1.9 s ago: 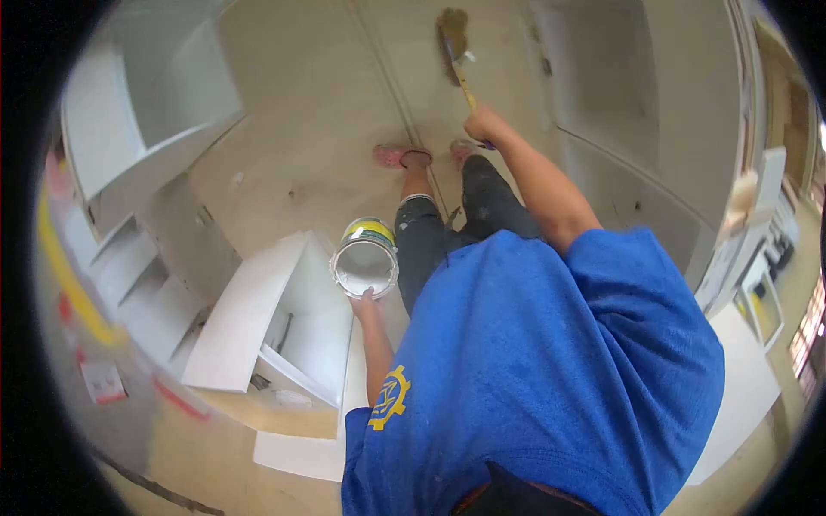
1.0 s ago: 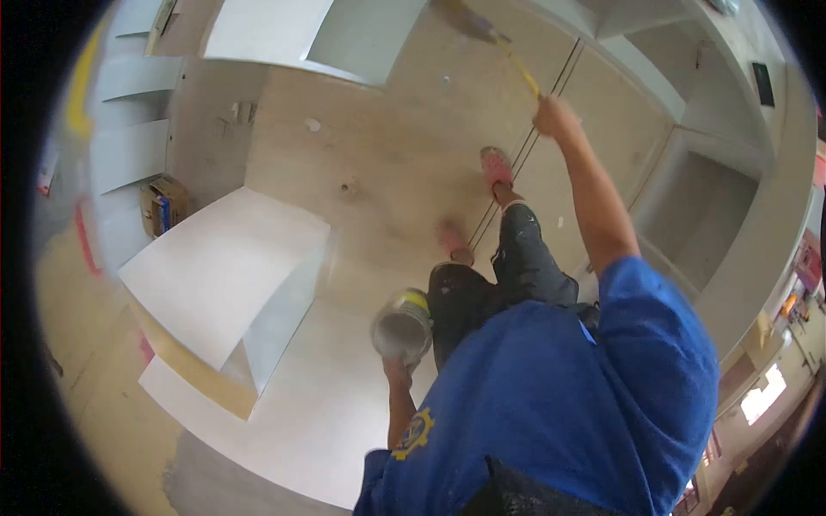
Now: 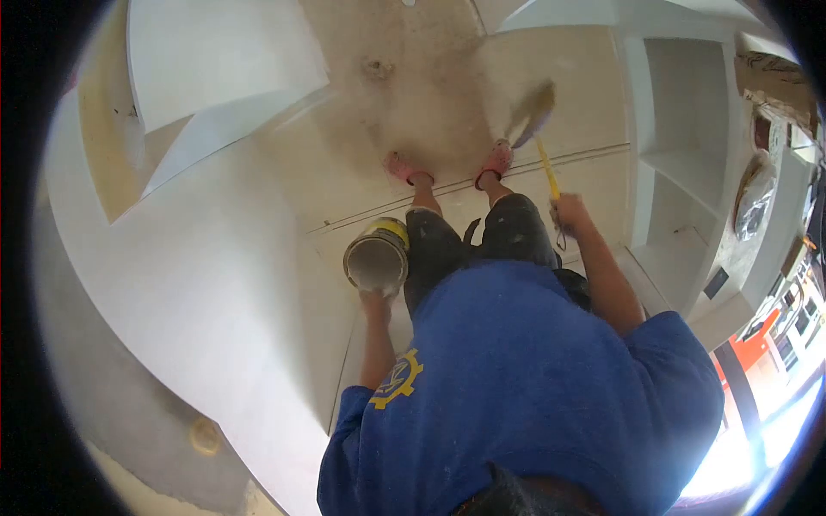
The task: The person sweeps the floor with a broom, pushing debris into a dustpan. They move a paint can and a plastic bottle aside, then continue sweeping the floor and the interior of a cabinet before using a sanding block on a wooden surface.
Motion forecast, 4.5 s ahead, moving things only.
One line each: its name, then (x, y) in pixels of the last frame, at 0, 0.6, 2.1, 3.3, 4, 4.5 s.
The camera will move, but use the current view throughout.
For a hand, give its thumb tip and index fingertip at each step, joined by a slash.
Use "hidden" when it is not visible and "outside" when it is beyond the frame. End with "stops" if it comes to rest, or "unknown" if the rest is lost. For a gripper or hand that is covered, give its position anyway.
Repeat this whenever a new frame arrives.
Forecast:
yellow-handled broom: (539, 144) (382, 17) (352, 17) outside hidden hidden
open paint can with white residue: (377, 258) (358, 255) (412, 187) outside outside hidden
dark sandpaper sheet: hidden (177, 75) (177, 75) (177, 75) (176, 73) (164, 12)
left hand: (381, 285)/(369, 274) (363, 281)/(355, 272) (419, 215)/(411, 213) outside (163, 69)/(144, 87) (156, 8)/(151, 12)
right hand: (549, 197)/(550, 203) (420, 45)/(420, 52) outside outside unknown

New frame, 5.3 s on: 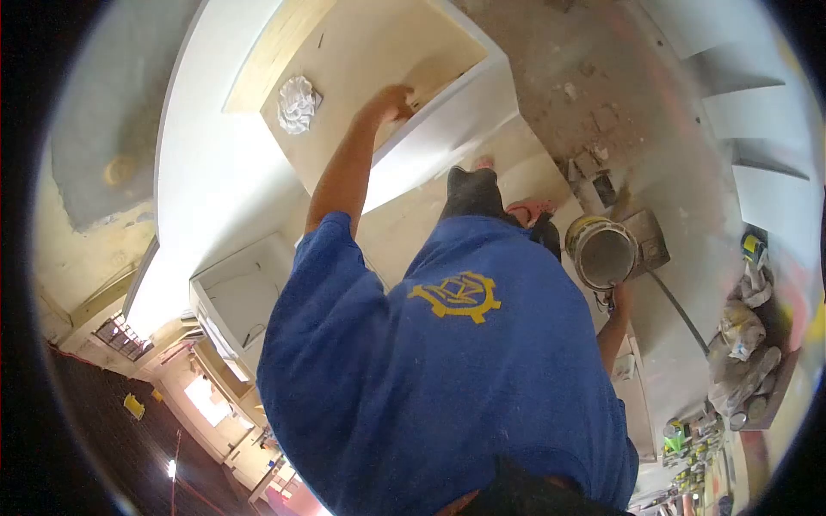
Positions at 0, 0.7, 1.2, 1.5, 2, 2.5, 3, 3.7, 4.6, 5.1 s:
yellow-handled broom: (645, 212) (687, 218) (711, 229) (718, 239) (740, 241) (770, 321) (733, 364) (696, 431) (682, 449) (681, 451)
open paint can with white residue: (601, 252) (652, 248) (675, 238) (679, 249) (722, 249) (769, 295) (751, 349) (711, 429) (708, 438) (717, 449)
clear plastic bottle with black cap: (421, 108) (421, 108) (563, 85) hidden hidden hidden hidden hidden hidden hidden
left hand: (405, 105)/(411, 94) (385, 74)/(379, 18) (581, 97)/(594, 72) (640, 177)/(645, 169) (725, 238)/(723, 230) (772, 276)/(770, 277) (757, 341)/(757, 336) (719, 423)/(718, 422) (710, 436)/(711, 433) (717, 449)/(719, 444)
right hand: (613, 278)/(609, 290) (653, 278)/(649, 282) (667, 268)/(664, 269) (667, 277)/(664, 279) (709, 276)/(708, 275) (763, 313)/(758, 310) (727, 369)/(723, 366) (699, 431)/(692, 429) (675, 460)/(672, 457) (673, 462)/(673, 458)

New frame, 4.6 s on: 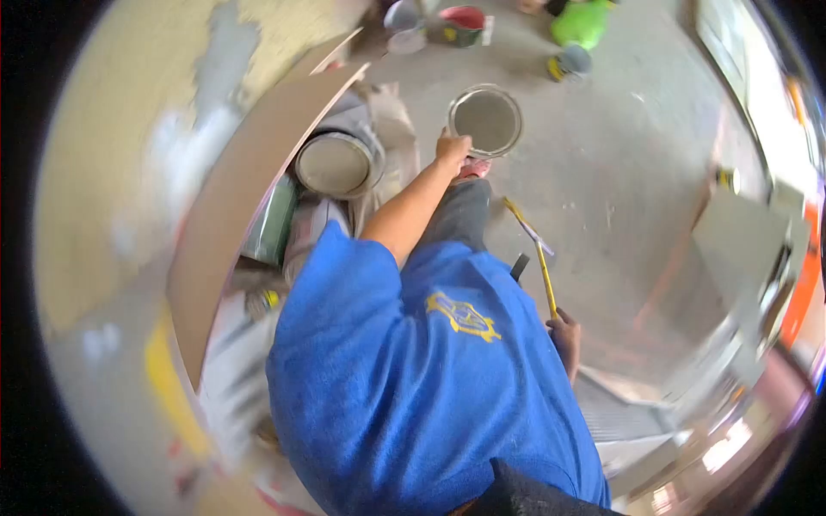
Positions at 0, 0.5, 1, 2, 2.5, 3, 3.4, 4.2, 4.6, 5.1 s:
yellow-handled broom: (541, 255) (580, 157) (573, 161) (407, 297) (326, 358) (285, 399) (283, 440) (347, 470) (355, 454) (342, 466)
open paint can with white residue: (484, 121) (471, 86) (447, 75) outside hidden hidden hidden hidden hidden hidden
long-handled metal dustpan: (369, 417) (369, 417) (369, 417) (369, 417) (369, 417) (369, 417) (366, 423) (361, 421) (342, 420) (336, 426)
left hand: (469, 141)/(464, 126) (462, 116)/(450, 103) (447, 88)/(439, 85) outside outside (343, 500)/(343, 502) (357, 453)/(370, 458) (339, 457)/(340, 457) (317, 456)/(318, 457) (318, 462)/(320, 461)
right hand: (554, 322)/(558, 307) (618, 180)/(610, 169) (634, 214)/(631, 211) (522, 204)/(526, 197) (342, 337)/(344, 326) (276, 387)/(275, 381) (263, 432)/(264, 427) (325, 472)/(324, 470) (333, 455)/(336, 452) (319, 464)/(322, 461)

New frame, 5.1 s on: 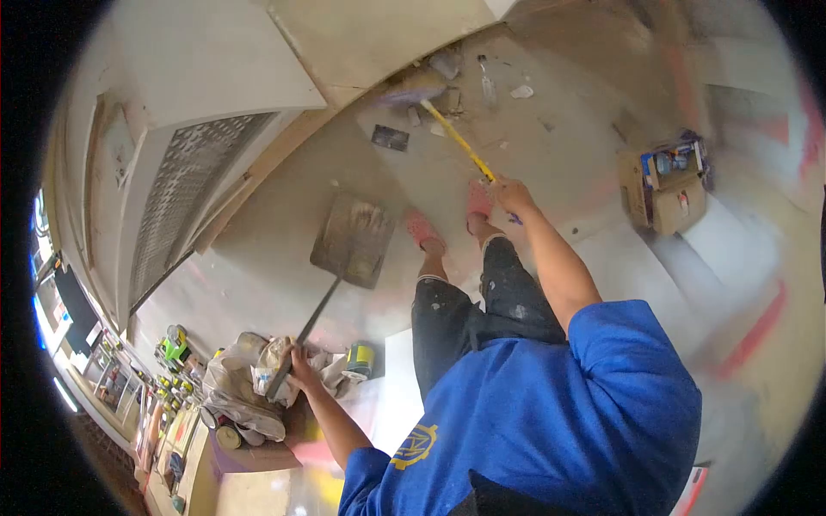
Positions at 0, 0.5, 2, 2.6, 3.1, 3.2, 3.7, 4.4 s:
yellow-handled broom: (441, 120) (503, 171) (542, 123) (474, 164) (578, 183) (552, 187) (518, 205) (435, 233)
long-handled metal dustpan: (352, 240) (362, 197) (365, 160) (381, 157) (394, 162) (397, 166) (398, 172) (386, 192)
clear plastic bottle with black cap: (487, 83) (487, 83) (487, 83) (487, 83) (487, 83) (487, 83) (427, 199) (395, 215)
left hand: (294, 348)/(291, 346) (295, 300)/(294, 298) (311, 214)/(312, 213) (335, 216)/(338, 214) (337, 233)/(338, 230) (344, 231)/(346, 228) (346, 242)/(349, 237) (331, 263)/(332, 262)
right hand: (493, 186)/(492, 174) (592, 282)/(600, 278) (587, 221)/(590, 202) (532, 232)/(530, 219) (591, 229)/(593, 227) (553, 237)/(558, 235) (550, 284)/(550, 270) (517, 321)/(512, 292)

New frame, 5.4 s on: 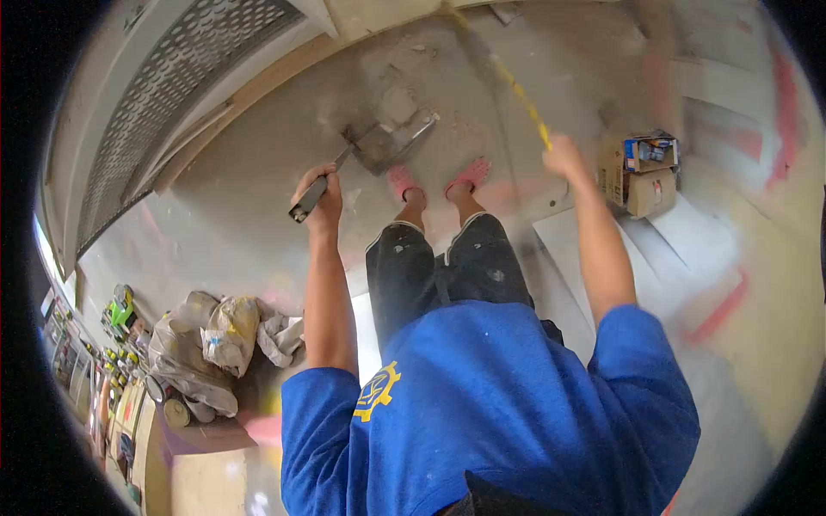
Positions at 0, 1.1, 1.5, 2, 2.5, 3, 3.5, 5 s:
yellow-handled broom: (510, 80) (499, 158) (503, 185) (452, 184) (389, 212) (408, 150) (307, 191) (323, 193)
long-handled metal dustpan: (390, 133) (394, 151) (374, 160) (351, 165) (318, 168) (297, 156) (255, 221) (297, 255)
clear plastic bottle with black cap: (417, 132) hidden hidden hidden hidden (315, 165) hidden (321, 261)
left hand: (332, 171)/(331, 169) (340, 192)/(340, 188) (326, 194)/(329, 187) (329, 202)/(324, 191) (253, 217)/(255, 213) (222, 249)/(223, 243) (256, 334)/(256, 328) (287, 344)/(290, 340)
right hand: (546, 151)/(545, 144) (556, 244)/(553, 218) (495, 226)/(498, 224) (480, 271)/(481, 248) (468, 303)/(467, 274) (476, 268)/(487, 257) (405, 259)/(422, 254) (388, 202)/(389, 196)

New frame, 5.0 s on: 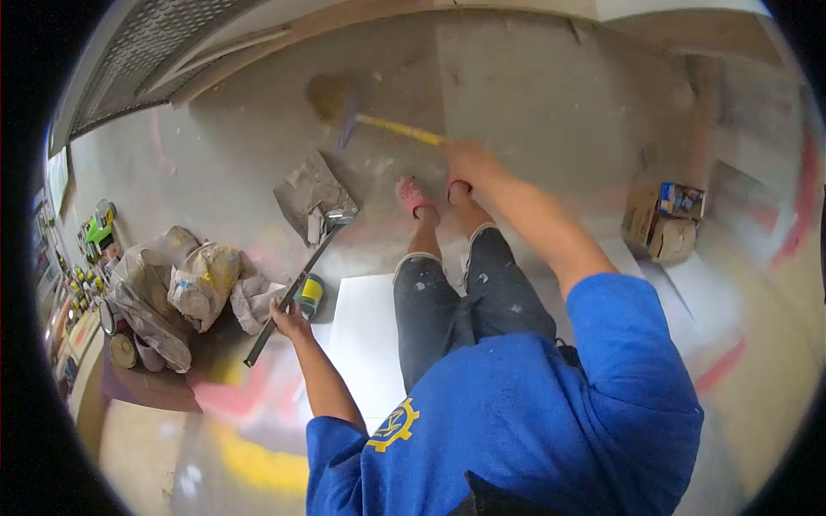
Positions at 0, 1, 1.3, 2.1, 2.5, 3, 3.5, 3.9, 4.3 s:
yellow-handled broom: (382, 124) (519, 47) (595, 67) (682, 88) (645, 80) (675, 109) (606, 82) (594, 83) (648, 89)
long-handled metal dustpan: (316, 197) (359, 183) (386, 176) (419, 146) (406, 146) (397, 155) (371, 156) (365, 158) (361, 158)
clear plastic bottle with black cap: (337, 217) (379, 204) (406, 194) hidden hidden hidden hidden hidden hidden
left hand: (273, 302)/(276, 298) (272, 334)/(283, 318) (300, 307)/(305, 292) (371, 310)/(372, 310) (350, 312)/(351, 315) (352, 321)/(352, 324) (322, 320)/(321, 317) (306, 314)/(305, 310) (299, 314)/(299, 313)
right hand: (458, 155)/(457, 151) (561, 110)/(556, 102) (619, 142)/(614, 132) (683, 103)/(681, 100) (659, 137)/(660, 137) (685, 169)/(684, 162) (644, 156)/(643, 144) (634, 148)/(632, 141) (671, 159)/(672, 144)

